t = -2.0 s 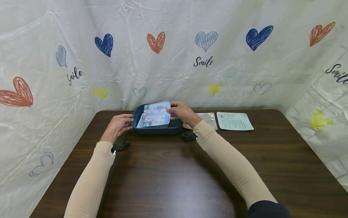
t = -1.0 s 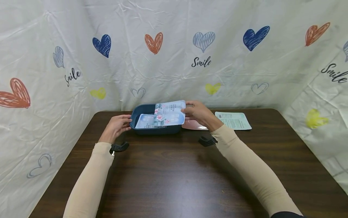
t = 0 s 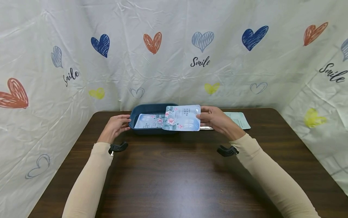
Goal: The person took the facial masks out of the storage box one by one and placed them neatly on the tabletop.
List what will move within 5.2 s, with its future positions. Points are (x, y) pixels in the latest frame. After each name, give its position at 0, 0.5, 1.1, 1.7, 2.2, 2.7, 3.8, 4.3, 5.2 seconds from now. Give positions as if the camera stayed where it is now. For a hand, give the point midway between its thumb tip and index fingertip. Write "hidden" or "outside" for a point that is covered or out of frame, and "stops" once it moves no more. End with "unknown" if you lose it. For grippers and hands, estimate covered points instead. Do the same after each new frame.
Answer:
blue floral facial mask packet: (182, 118) (187, 122) (192, 127) (199, 134) (199, 139) (198, 142) (197, 142) (194, 144) (194, 144)
right hand: (200, 113) (206, 115) (213, 121) (219, 128) (219, 133) (217, 134) (218, 137) (221, 135) (205, 119)

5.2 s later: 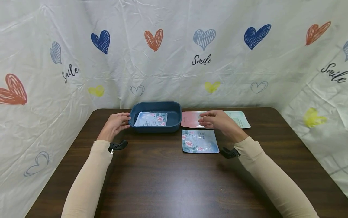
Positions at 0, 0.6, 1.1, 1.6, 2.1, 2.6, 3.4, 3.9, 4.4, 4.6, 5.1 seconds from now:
right hand: (205, 118) (191, 111) (183, 108) (178, 106) (173, 107) (169, 107) (164, 110) (164, 112) (165, 111) (165, 110) (165, 113)

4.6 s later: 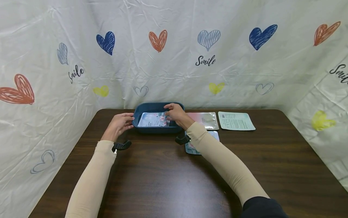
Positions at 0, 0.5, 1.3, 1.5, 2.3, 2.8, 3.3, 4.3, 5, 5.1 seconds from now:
blue floral facial mask packet: (154, 119) (153, 120) (153, 118) (153, 117) (158, 114) (164, 113) (176, 114) (203, 125) (222, 132) (225, 133)
right hand: (169, 111) (169, 114) (166, 115) (166, 113) (175, 107) (183, 107) (194, 108) (224, 119) (245, 126) (247, 128)

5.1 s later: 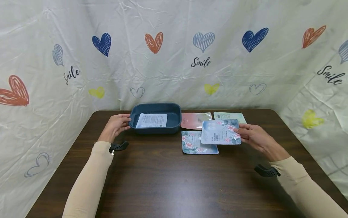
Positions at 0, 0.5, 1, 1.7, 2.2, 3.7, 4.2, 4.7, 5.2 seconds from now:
blue floral facial mask packet: (221, 133) (233, 135) (238, 139) stops
right hand: (242, 127) (252, 131) (257, 135) (255, 139) (257, 138) (229, 116) (212, 110) (201, 107) (189, 104)

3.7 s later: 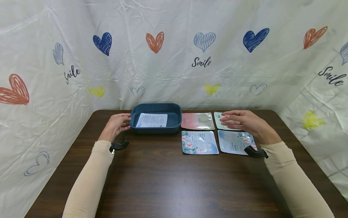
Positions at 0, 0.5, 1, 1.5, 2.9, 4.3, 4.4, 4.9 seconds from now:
right hand: (230, 116) (212, 110) (201, 107) (189, 104) (171, 105) (166, 110) (166, 111) (163, 118)

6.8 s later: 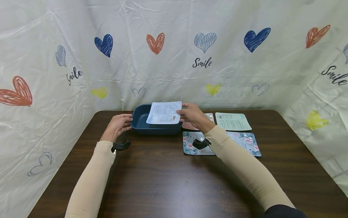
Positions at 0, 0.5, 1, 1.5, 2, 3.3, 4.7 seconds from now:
pale blue facial mask packet with barcode: (165, 113) (171, 114) (179, 117) (187, 124) (196, 133) (204, 160) (206, 174)
right hand: (181, 109) (188, 110) (197, 113) (207, 119) (215, 128) (222, 154) (228, 164)

